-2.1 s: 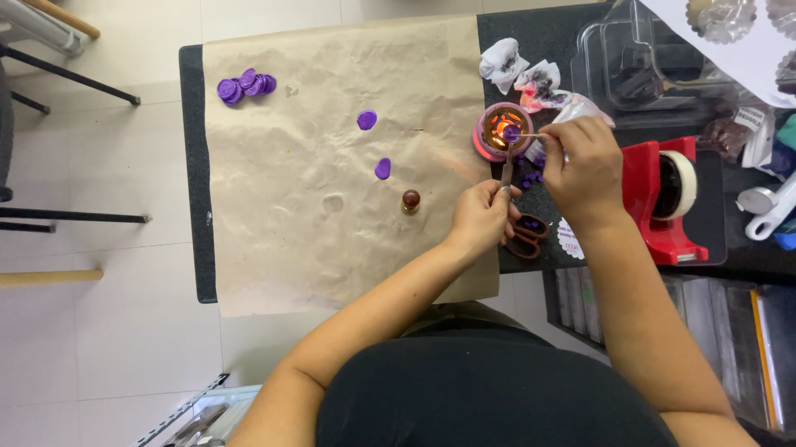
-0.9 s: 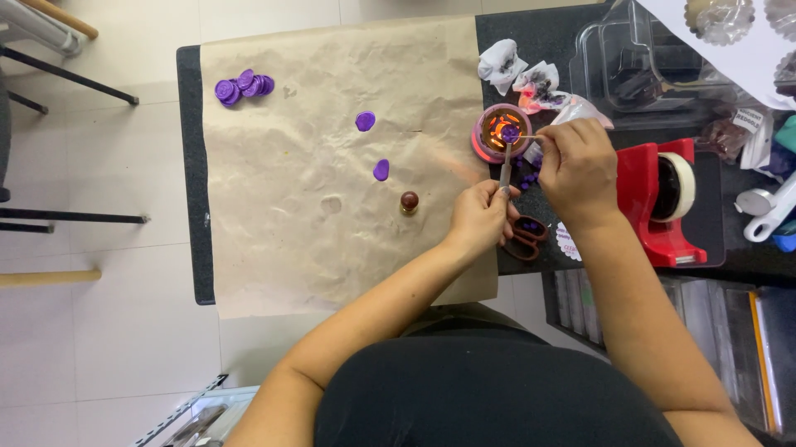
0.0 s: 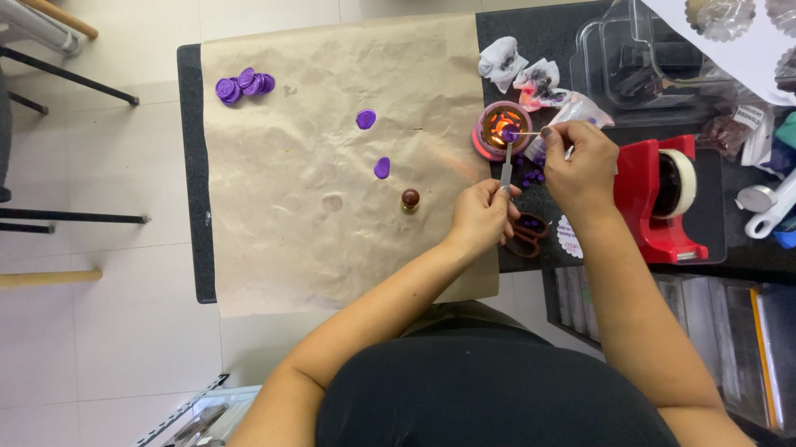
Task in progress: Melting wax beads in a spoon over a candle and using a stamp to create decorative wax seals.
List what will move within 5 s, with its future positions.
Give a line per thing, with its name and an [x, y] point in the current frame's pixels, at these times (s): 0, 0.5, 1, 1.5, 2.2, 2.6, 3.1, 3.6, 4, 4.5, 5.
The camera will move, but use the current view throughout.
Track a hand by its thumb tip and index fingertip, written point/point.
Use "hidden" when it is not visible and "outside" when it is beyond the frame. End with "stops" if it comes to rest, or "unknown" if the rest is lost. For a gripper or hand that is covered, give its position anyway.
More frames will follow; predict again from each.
right hand: [549, 129]/[546, 137] [546, 130]/[548, 138] [544, 130]/[547, 138] [545, 129]/[547, 136] [549, 130]/[548, 134] [550, 124]/[550, 130] [548, 125]/[551, 133] [536, 140]/[542, 145] [538, 150]/[542, 154] [542, 152]/[546, 164] [545, 146]/[543, 168]

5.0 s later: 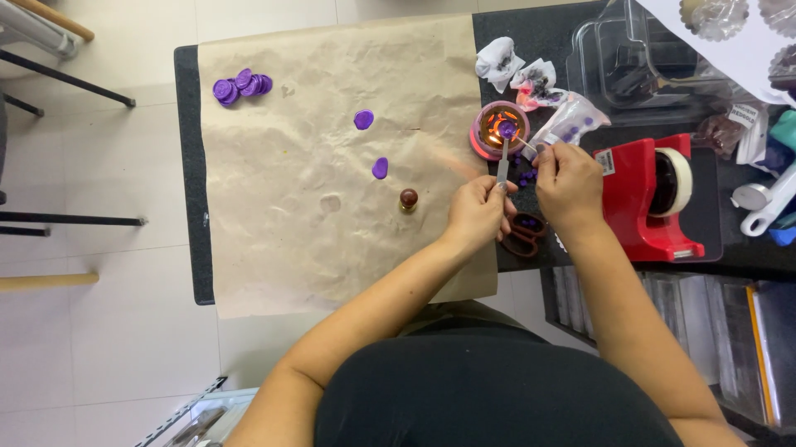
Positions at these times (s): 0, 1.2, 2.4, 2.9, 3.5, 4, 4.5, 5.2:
smartphone: [698, 206] [698, 206] [702, 198] [700, 184] [704, 200] stops
right hand: [542, 146]/[541, 167] [533, 153]/[539, 159] [680, 208]/[710, 217] [681, 213]/[699, 208] [706, 252]/[722, 217] [674, 211]/[722, 187] [701, 257]/[734, 182] [737, 179]/[727, 182]

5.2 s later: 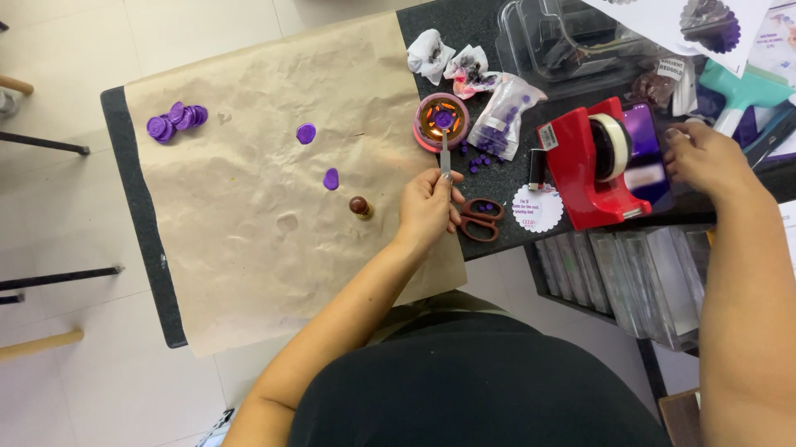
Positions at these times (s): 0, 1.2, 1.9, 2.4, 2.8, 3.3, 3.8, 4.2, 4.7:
smartphone: [643, 158] [648, 160] [669, 139] [676, 130] [676, 133] [666, 134] [649, 135] [642, 136] [633, 137]
right hand: [673, 132]/[667, 136] [670, 141]/[650, 151] [702, 140]/[704, 159] [709, 134]/[710, 157] [703, 138]/[704, 160] [674, 122]/[680, 131] [641, 120]/[657, 130] [630, 124]/[656, 137] [641, 157]/[650, 121]

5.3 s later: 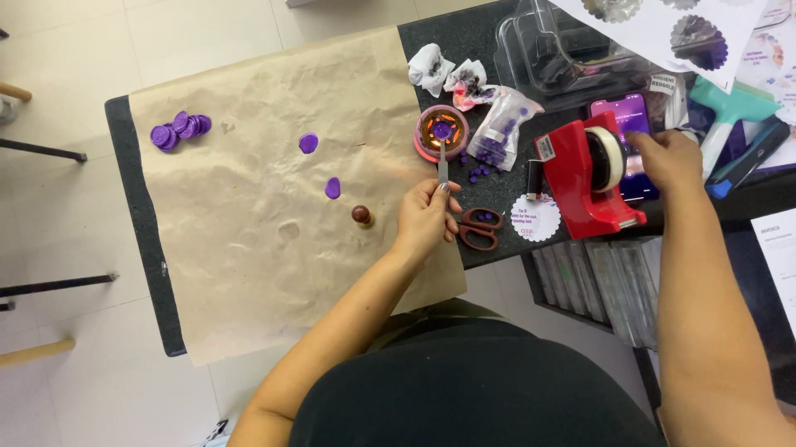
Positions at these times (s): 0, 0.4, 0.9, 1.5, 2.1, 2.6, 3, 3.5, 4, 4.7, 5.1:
right hand: [629, 132]/[644, 147] [633, 164]/[640, 138] [627, 132]/[653, 140] [648, 129]/[650, 143] [643, 189]/[643, 140] [660, 141]/[646, 144] [633, 201]/[635, 137] [667, 136]/[645, 143] [656, 139]/[649, 147] [624, 144]/[647, 147] [637, 133]/[642, 154]

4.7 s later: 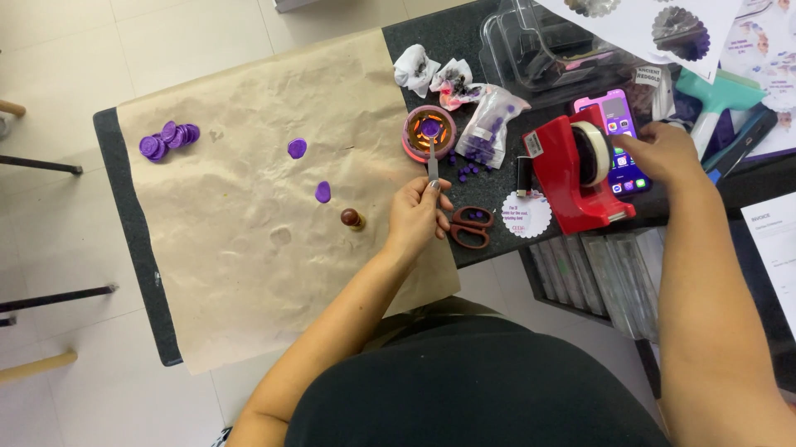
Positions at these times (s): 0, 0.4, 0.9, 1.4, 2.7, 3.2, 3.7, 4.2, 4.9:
right hand: [613, 136]/[636, 139] [625, 125]/[631, 146] [649, 119]/[640, 137] [642, 151]/[630, 143] [649, 156]/[640, 148] [615, 149]/[649, 144] [651, 146]/[650, 153] [657, 141]/[660, 158] [464, 242]/[465, 217]

